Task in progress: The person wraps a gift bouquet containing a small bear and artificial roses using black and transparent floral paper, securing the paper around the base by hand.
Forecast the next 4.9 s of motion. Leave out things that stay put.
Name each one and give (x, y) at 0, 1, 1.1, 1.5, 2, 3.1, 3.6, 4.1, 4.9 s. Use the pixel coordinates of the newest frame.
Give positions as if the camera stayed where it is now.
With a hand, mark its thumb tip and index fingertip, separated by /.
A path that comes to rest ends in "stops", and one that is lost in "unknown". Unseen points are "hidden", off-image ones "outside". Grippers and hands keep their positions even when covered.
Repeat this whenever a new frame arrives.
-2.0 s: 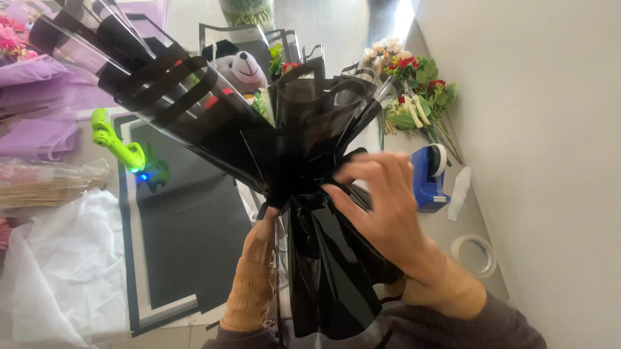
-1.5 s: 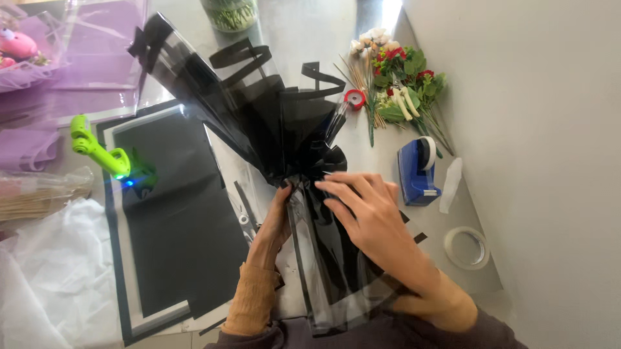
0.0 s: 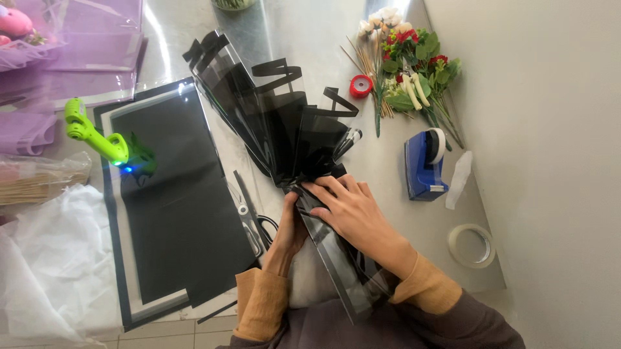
black-wrapped bouquet with bear and roses: (294, 165) (290, 167) (291, 168) (285, 170) (289, 167) (298, 168) (295, 160) (289, 160) (242, 143)
left hand: (289, 184)/(316, 182) (286, 192)/(309, 190) (289, 193)/(309, 190) (278, 186)/(300, 186) (292, 190)/(312, 192) (268, 197)/(298, 197) (283, 188)/(294, 186) (275, 180)/(295, 174) (264, 155)/(251, 166)
right hand: (309, 209)/(308, 187) (298, 213)/(293, 190) (294, 215)/(291, 195) (297, 211)/(290, 193) (290, 191)/(294, 183) (337, 176)/(342, 168) (307, 206)/(301, 187) (348, 194)/(336, 177) (444, 180)/(443, 185)

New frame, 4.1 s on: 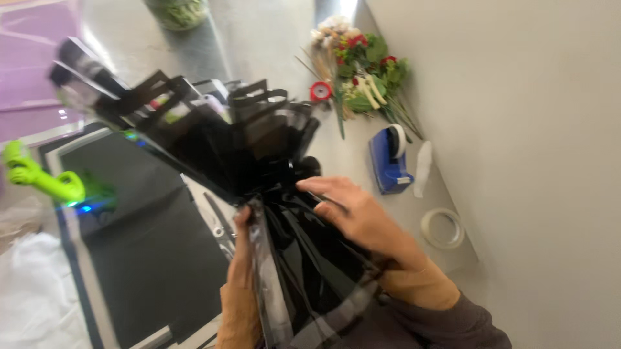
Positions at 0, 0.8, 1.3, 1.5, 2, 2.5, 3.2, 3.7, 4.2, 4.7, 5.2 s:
black-wrapped bouquet with bear and roses: (260, 176) (208, 165) (203, 168) (212, 162) (220, 156) (224, 160) (224, 165) (235, 175) (262, 179) (251, 162) (226, 155)
strip of clear tape: hidden (405, 169) (401, 199) (388, 185) hidden hidden hidden hidden hidden hidden hidden
left hand: (249, 198)/(268, 189) (233, 175)/(222, 187) (227, 172)/(223, 187) (238, 185)/(237, 186) (261, 186)/(245, 183) (283, 188)/(247, 180) (290, 208)/(279, 203) (288, 220)/(269, 216) (278, 228)/(248, 222) (264, 238)/(222, 230) (287, 203)/(235, 194)
right hand: (322, 202)/(308, 186) (410, 174)/(410, 179) (399, 202)/(401, 202) (396, 191)/(389, 188) (283, 200)/(273, 197) (298, 190)/(290, 200) (306, 207)/(315, 213) (320, 251)/(310, 221) (299, 210)/(296, 199) (312, 199)/(306, 199) (288, 177)/(292, 187)

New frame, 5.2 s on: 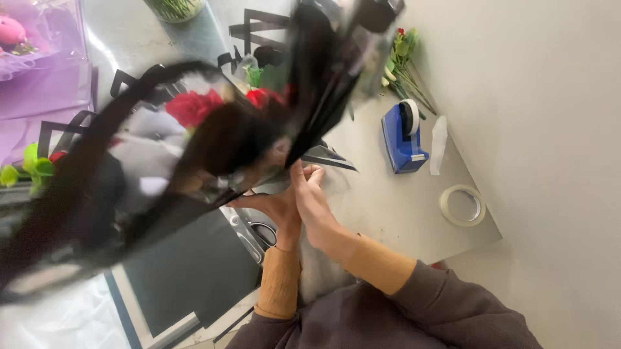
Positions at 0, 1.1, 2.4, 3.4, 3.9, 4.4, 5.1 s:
black-wrapped bouquet with bear and roses: (233, 145) (296, 168) (283, 183) (285, 174) stops
left hand: (298, 189)/(246, 184) (257, 258)/(285, 213) (290, 217)/(283, 212) (284, 193)/(280, 197) stops
right hand: (297, 163)/(301, 173) (403, 195)/(391, 194) (309, 197)/(293, 197) (308, 186)/(292, 188) (304, 183)/(293, 186) (303, 183)/(293, 186) (299, 191)/(294, 185)

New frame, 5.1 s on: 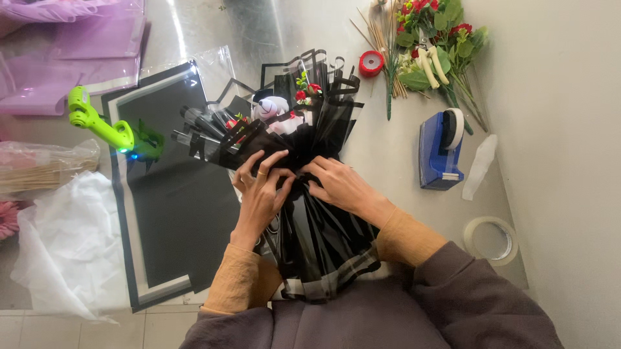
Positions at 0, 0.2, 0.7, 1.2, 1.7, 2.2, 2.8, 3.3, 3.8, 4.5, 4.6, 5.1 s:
black-wrapped bouquet with bear and roses: (301, 155) (301, 155) (296, 161) (296, 159) (295, 155) (293, 155) (302, 152) (307, 146) (314, 141) stops
left hand: (291, 174)/(287, 179) (294, 175)/(289, 178) (289, 198)/(293, 190) (292, 193)/(288, 173) (300, 192)/(291, 171) (288, 196)/(285, 178) (295, 185)/(295, 174) (294, 197)/(294, 191) (318, 169)/(293, 168) (314, 161)/(294, 165) stops
right hand: (308, 180)/(305, 172) (304, 177)/(304, 168) (302, 175)/(306, 173) (303, 176)/(306, 179) (303, 182)/(304, 187) (304, 174)/(307, 173) (303, 170)/(309, 175) (322, 153)/(330, 155) (326, 152)/(334, 149) stops

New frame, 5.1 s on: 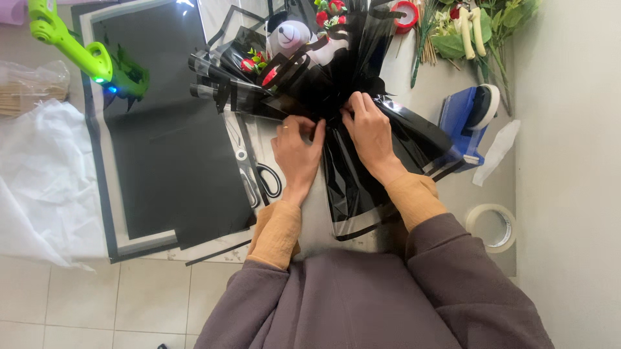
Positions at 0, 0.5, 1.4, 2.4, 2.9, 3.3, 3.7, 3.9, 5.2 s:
black-wrapped bouquet with bear and roses: (330, 95) (330, 92) (346, 91) stops
left hand: (323, 121)/(309, 126) (320, 132)/(334, 114) (332, 117)/(342, 113) (340, 121)/(344, 115) (353, 123)/(344, 114) (344, 119)/(343, 112) (331, 123)/(342, 116) (335, 129)/(344, 118) (333, 167)/(315, 155)
right hand: (342, 112)/(349, 107) (347, 108)/(354, 91) (372, 223)/(373, 228) (392, 205)/(401, 209) (408, 203)/(416, 211) (404, 201)/(424, 189) (416, 188)/(420, 193) (419, 201)/(451, 192) (464, 112)/(462, 108)

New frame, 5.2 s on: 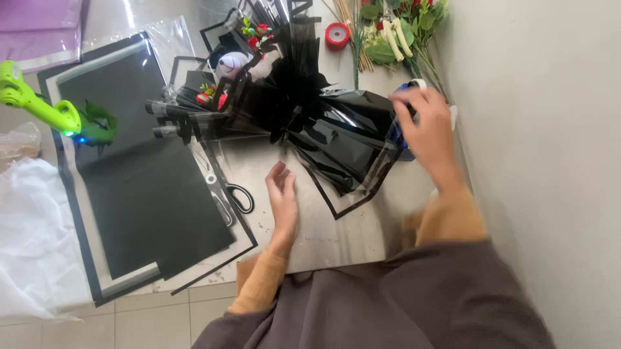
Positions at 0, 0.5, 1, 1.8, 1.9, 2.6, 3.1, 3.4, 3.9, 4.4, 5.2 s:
black-wrapped bouquet with bear and roses: (291, 102) (286, 105) (272, 105) (283, 108) (284, 104) (273, 111) (274, 109) (273, 110) (277, 104) (279, 104) (282, 107)
left hand: (295, 172)/(280, 165) (282, 122)/(253, 136) (233, 144)/(237, 140) (271, 128)/(266, 128) (270, 128)/(266, 128) (269, 220)/(277, 213) (255, 201)/(256, 192) (289, 233)/(280, 211) (269, 168)/(263, 157) (286, 146)/(261, 132) (316, 219)/(296, 201)
right hand: (394, 102)/(393, 99) (328, 124)/(330, 120) (296, 237)/(306, 245) (293, 215)/(293, 214) (295, 219)/(295, 213) (295, 226)/(292, 223) (322, 239)/(325, 228) (338, 222)/(336, 222) (349, 135)/(352, 137) (286, 129)/(273, 126) (276, 135)/(273, 126)

